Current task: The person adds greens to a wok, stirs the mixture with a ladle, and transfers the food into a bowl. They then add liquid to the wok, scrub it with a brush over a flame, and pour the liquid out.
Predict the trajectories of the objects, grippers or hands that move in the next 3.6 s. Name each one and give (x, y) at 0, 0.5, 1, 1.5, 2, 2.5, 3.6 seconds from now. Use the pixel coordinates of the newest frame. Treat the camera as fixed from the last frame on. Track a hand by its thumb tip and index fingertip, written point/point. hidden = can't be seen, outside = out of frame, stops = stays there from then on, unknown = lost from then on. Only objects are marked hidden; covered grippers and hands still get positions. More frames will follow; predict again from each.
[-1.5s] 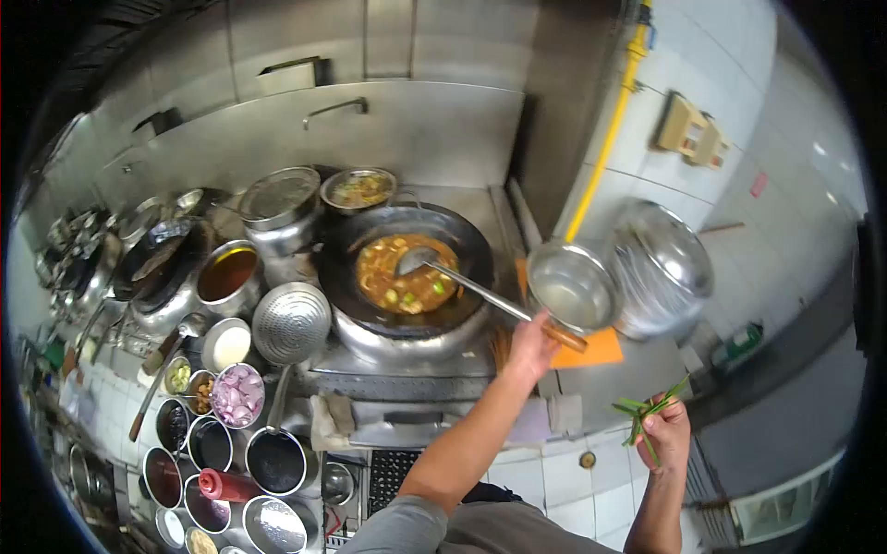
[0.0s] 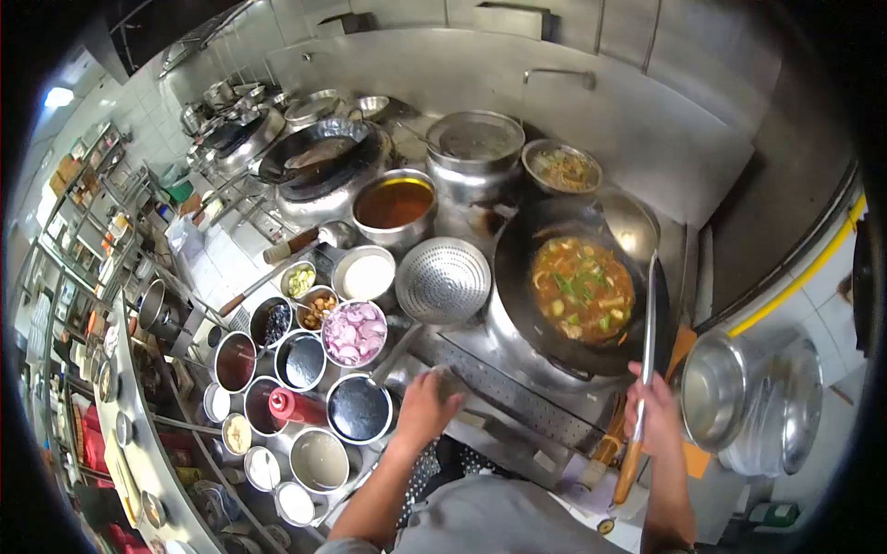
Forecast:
steel ladle with orange wooden handle: (647, 346) (442, 232) (413, 236) (603, 288) (660, 359) (695, 356) outside
gray folded cloth: (443, 384) (454, 388) (441, 410) (484, 391) (545, 380) (513, 428) outside
black two-handled wok: (582, 288) (582, 288) (582, 288) (582, 288) (583, 286) (571, 311) outside
left hand: (467, 400)/(444, 373) (451, 397)/(433, 378) (413, 408)/(432, 403) (475, 363)/(490, 371) (565, 349)/(570, 358) (533, 414)/(540, 408) outside
right hand: (641, 378)/(637, 361) (466, 262)/(467, 247) (438, 259)/(438, 247) (601, 326)/(607, 301) (648, 399)/(664, 371) (689, 408)/(698, 378) outside

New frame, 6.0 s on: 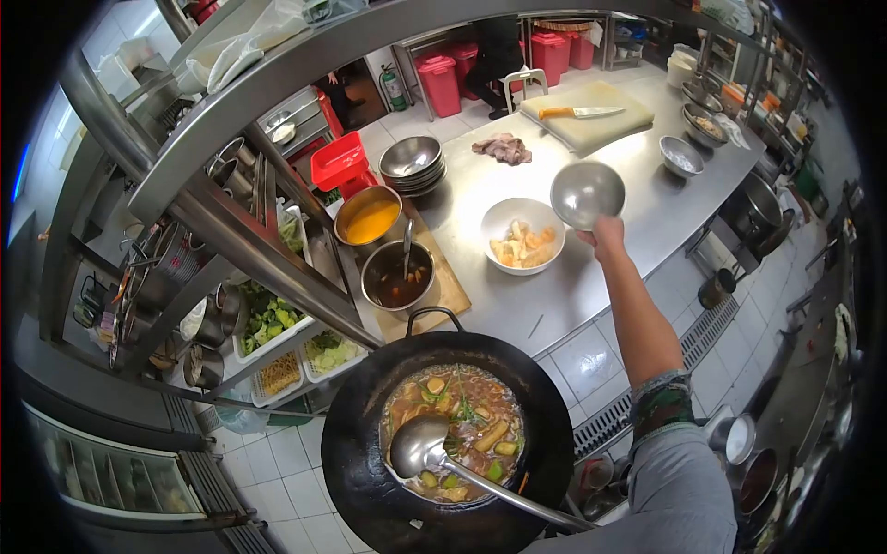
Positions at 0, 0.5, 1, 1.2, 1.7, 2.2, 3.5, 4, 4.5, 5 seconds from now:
steel ladle with orange wooden handle: (496, 490) (496, 490) (496, 490) (510, 501) (492, 522) (498, 510) (546, 516) outside (519, 552) outside
black two-handled wok: hidden hidden hidden (437, 466) (405, 502) (409, 503) (409, 494) (403, 501) (412, 487) (418, 527)
white serving bowl: (523, 235) (518, 248) (512, 262) stops

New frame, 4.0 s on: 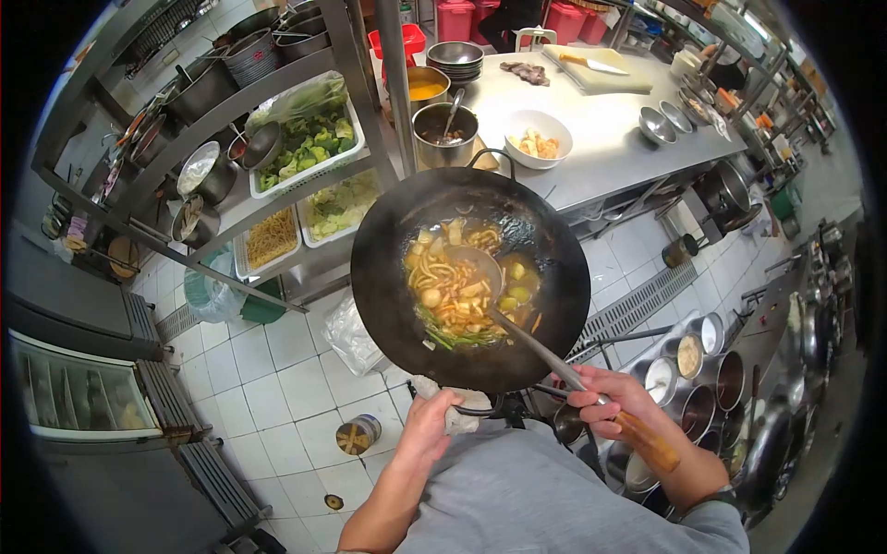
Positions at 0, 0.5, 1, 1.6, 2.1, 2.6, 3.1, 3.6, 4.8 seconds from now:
steel ladle with orange wooden handle: (550, 360) (597, 312) (612, 371) (424, 553) (304, 369) (361, 403) (370, 424) (493, 449) outside
gray folded cloth: (459, 407) (447, 413) (422, 447) (340, 311) (420, 208) (484, 330) (485, 351) (496, 300) (328, 66)
black two-handled wok: (470, 281) (468, 282) (499, 293) (522, 366) (501, 300) (539, 436) (547, 446) (577, 407) (577, 407)
left hand: (456, 397)/(464, 391) (443, 403)/(452, 393) (421, 445)/(436, 421) (342, 300)/(367, 316) (440, 201)/(427, 228) (501, 344)/(489, 359) (500, 371)/(490, 384) (530, 314)/(495, 330) (328, 58)/(330, 69)
right hand: (585, 383)/(563, 377) (632, 362)/(616, 339) (600, 459)/(621, 424) (276, 512)/(324, 552) (243, 257)/(232, 290) (338, 305)/(327, 339) (347, 327)/(339, 359) (387, 338)/(448, 370) outside

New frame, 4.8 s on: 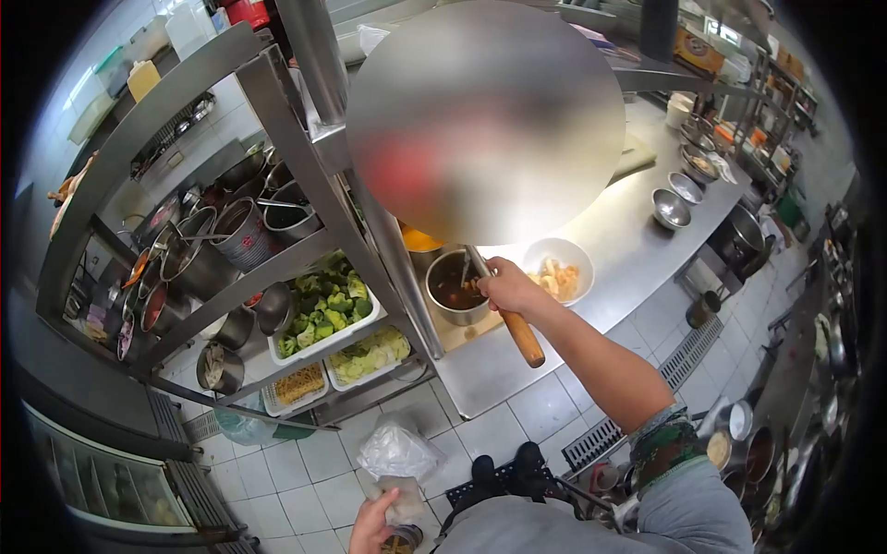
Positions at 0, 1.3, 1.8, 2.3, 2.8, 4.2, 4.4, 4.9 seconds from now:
steel ladle with orange wooden handle: (484, 270) (473, 213) (481, 223) (745, 335) hidden hidden hidden hidden
gray folded cloth: (399, 499) (400, 492) (389, 490) (456, 470) outside hidden hidden hidden
left hand: (395, 491)/(398, 487) (391, 485)/(399, 481) (381, 484)/(387, 478) (452, 468)/(456, 460) outside unknown
right hand: (483, 286)/(482, 280) (476, 207)/(464, 202) (486, 220)/(485, 221) (750, 366)/(739, 347) unknown

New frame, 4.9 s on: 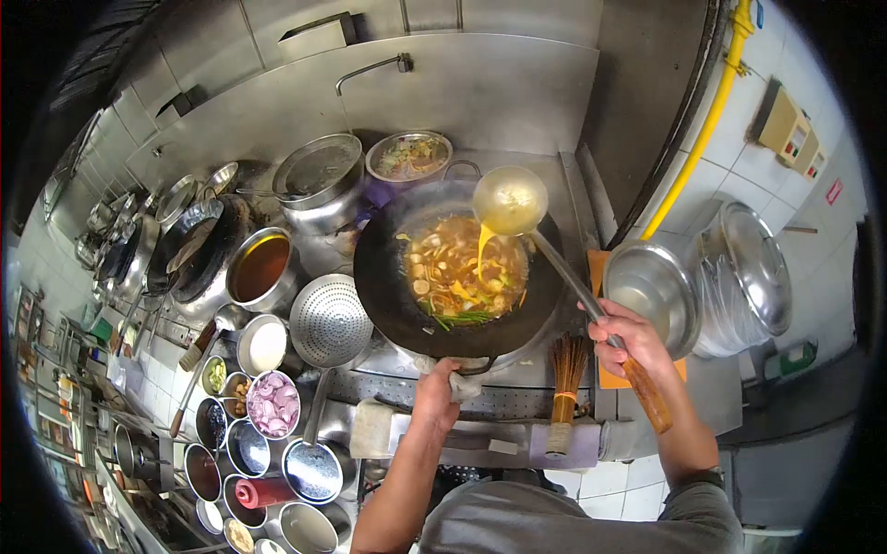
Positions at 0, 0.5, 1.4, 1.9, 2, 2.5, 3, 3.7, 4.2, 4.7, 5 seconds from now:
steel ladle with orange wooden handle: (577, 288) (534, 293) (552, 295) (508, 271) (451, 224) (326, 180) (356, 169) (575, 191) (635, 302) (524, 303) (311, 326)
gray folded cloth: (459, 381) (459, 382) (467, 370) (466, 373) (467, 372) (454, 363) (459, 366) (470, 360) (455, 370) (413, 533) outside
black two-handled wok: (460, 269) (459, 275) (460, 276) (427, 263) (417, 261) (369, 266) (361, 295) (409, 335) (441, 349) outside hidden
left hand: (457, 362)/(464, 354) (457, 360)/(467, 355) (466, 352)/(478, 346) (463, 356)/(476, 352) (462, 356)/(475, 353) (464, 352)/(466, 343) (462, 349)/(466, 343) (460, 340)/(473, 337) (455, 354)/(467, 347) (405, 529)/(417, 515) outside
right hand: (605, 324)/(591, 312) (560, 331)/(549, 314) (567, 349)/(573, 316) (523, 330)/(525, 295) (474, 266)/(473, 248) (335, 182)/(338, 183) (349, 172)/(351, 172) (589, 231)/(587, 220) (639, 360)/(643, 334) (614, 420)/(608, 358) (499, 441)/(438, 382)

